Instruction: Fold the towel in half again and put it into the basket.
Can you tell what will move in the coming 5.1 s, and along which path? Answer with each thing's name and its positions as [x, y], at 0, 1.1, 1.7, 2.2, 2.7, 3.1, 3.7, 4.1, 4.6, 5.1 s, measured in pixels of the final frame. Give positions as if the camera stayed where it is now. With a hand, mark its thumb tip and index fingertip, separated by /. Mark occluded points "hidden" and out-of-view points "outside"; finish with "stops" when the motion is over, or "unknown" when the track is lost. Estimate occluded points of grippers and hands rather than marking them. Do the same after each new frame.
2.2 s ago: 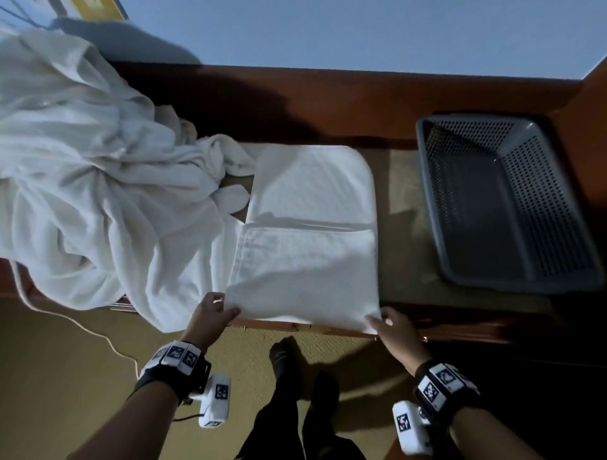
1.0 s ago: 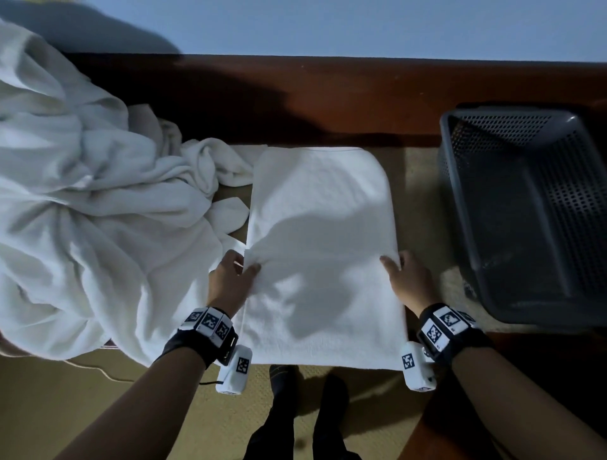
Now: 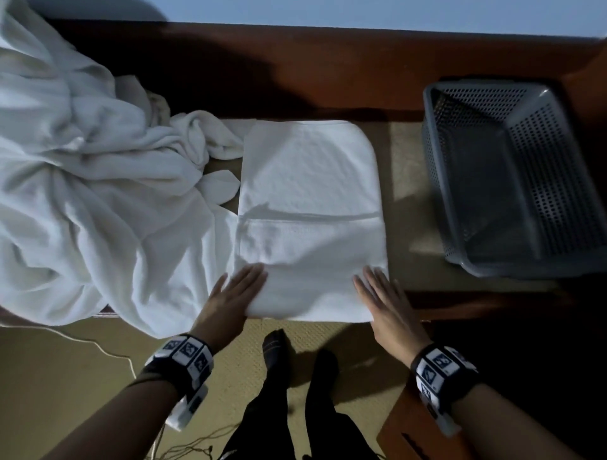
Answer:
white towel with gold lettering: [311, 222] [313, 229] [314, 229] [312, 228] [311, 225] [311, 225] [311, 225] [312, 226] [338, 187] [488, 95]
left hand: [239, 317]/[261, 274] [243, 177]/[233, 179] [242, 218]/[235, 226] [237, 243]/[233, 256] [274, 258]/[270, 231] [267, 225]/[260, 200] [258, 197]/[249, 176] [254, 226]/[241, 236] [292, 188]/[271, 138] outside
right hand: [378, 322]/[358, 277] [381, 178]/[381, 195] [376, 213]/[384, 216] [380, 247]/[386, 253] [338, 250]/[343, 225] [335, 222]/[341, 197] [354, 194]/[369, 174] [359, 226]/[387, 234] [366, 169]/[391, 152] outside

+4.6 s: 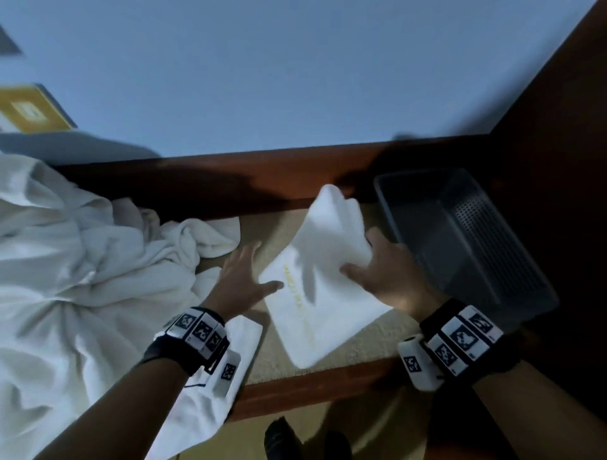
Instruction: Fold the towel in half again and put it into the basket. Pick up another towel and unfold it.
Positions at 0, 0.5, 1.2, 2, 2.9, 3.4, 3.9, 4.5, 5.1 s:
white towel with gold lettering: [322, 280] [405, 239] [492, 192] [428, 254] [423, 259] [443, 254] stops
left hand: [283, 284]/[259, 243] [386, 188]/[410, 141] [521, 78]/[512, 39] [416, 207]/[396, 206] [426, 231]/[418, 224] [376, 205]/[376, 194] [121, 279]/[123, 262] outside outside
right hand: [343, 266]/[360, 250] [495, 232]/[544, 170] [555, 268]/[569, 244] [484, 252]/[492, 251] [494, 271]/[487, 268] [461, 231]/[454, 221] [270, 232]/[264, 219] outside/[41, 194] outside

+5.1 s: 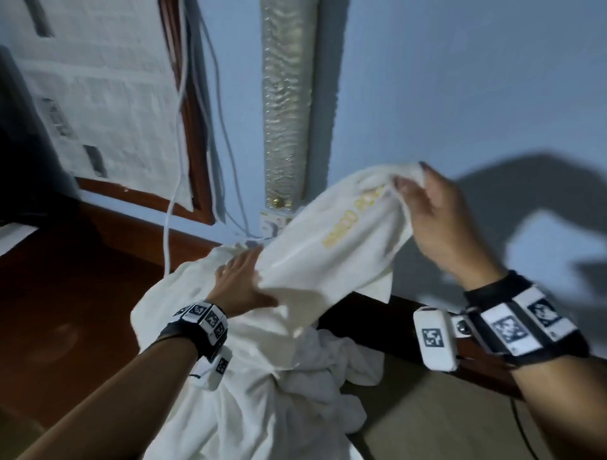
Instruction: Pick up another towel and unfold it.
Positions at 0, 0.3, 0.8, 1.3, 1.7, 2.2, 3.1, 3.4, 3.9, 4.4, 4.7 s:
white towel with gold lettering: [327, 256] [468, 308] outside outside outside outside outside outside outside outside outside
left hand: [281, 301]/[261, 248] [371, 292]/[370, 278] outside outside outside [541, 392]/[515, 375] [434, 333]/[429, 335] outside outside outside outside
right hand: [402, 177]/[394, 183] outside outside outside outside outside outside outside unknown

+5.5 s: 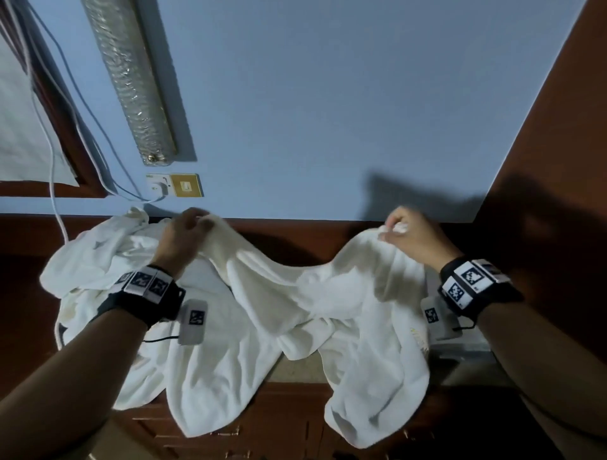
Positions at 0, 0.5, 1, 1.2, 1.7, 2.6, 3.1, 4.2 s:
white towel with gold lettering: [327, 308] [342, 309] [332, 341] [332, 344] [328, 333] [326, 336] [320, 333] [295, 244]
left hand: [212, 221]/[214, 218] [296, 228]/[288, 231] [231, 218]/[218, 239] [258, 219]/[254, 234] [295, 236]/[294, 246] [311, 250]/[300, 257] [289, 221]/[291, 231] [104, 100]/[91, 96]
right hand: [378, 236]/[390, 230] [323, 229]/[352, 239] [417, 279]/[406, 282] [370, 290]/[363, 290] [332, 260]/[322, 258] [309, 243]/[324, 249] [301, 260]/[311, 260] [468, 124]/[477, 117]

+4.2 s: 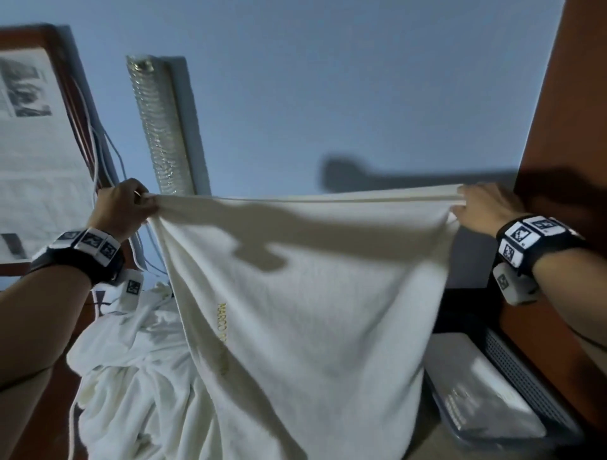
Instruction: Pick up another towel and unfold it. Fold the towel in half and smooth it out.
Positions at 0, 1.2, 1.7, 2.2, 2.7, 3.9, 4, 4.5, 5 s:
white towel with gold lettering: [308, 318] [311, 301] [319, 338] [311, 342] [318, 353] [321, 392] [321, 395] [324, 397] [321, 362]
left hand: [156, 204]/[147, 201] [153, 203]/[151, 208] [171, 244]/[167, 245] [154, 263]/[156, 260] [277, 255]/[267, 239] [315, 303]/[294, 290] [317, 303]/[297, 295] [268, 404]/[259, 406] [234, 323]/[244, 332]
right hand: [452, 206]/[460, 200] [470, 206]/[468, 208] [459, 259]/[466, 261] [465, 257]/[466, 252] [363, 247]/[359, 241] [319, 299]/[323, 291] [320, 300]/[327, 293] [359, 290]/[365, 286] [380, 259]/[387, 256]

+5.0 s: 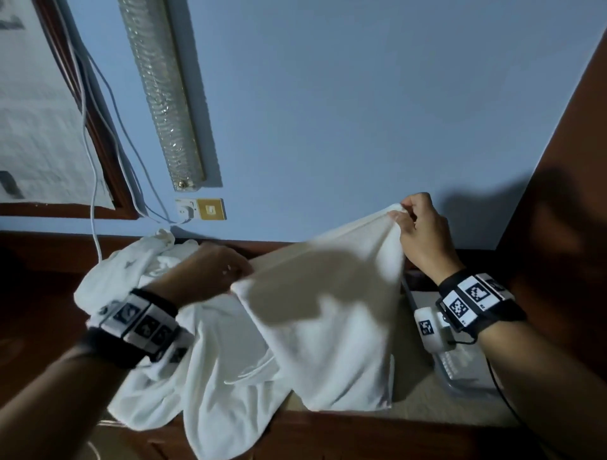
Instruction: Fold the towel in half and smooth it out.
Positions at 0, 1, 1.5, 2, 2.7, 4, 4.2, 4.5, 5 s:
white towel with gold lettering: [327, 313] [334, 280] [309, 382] [332, 436] [334, 348] [330, 362] [330, 362] [329, 364] [331, 376]
left hand: [239, 271]/[250, 280] [239, 142]/[217, 145] [190, 268]/[202, 238] [220, 279]/[224, 283] [294, 271]/[287, 274] [295, 363]/[290, 341] [281, 386]/[279, 368] [276, 418]/[271, 421] [280, 440]/[272, 433]
right hand: [398, 211]/[405, 209] [453, 126]/[452, 128] [461, 247]/[448, 254] [463, 266]/[457, 278] [383, 272]/[385, 275] [362, 347]/[366, 328] [376, 373]/[376, 354] [380, 426]/[391, 432] [394, 444]/[399, 457]

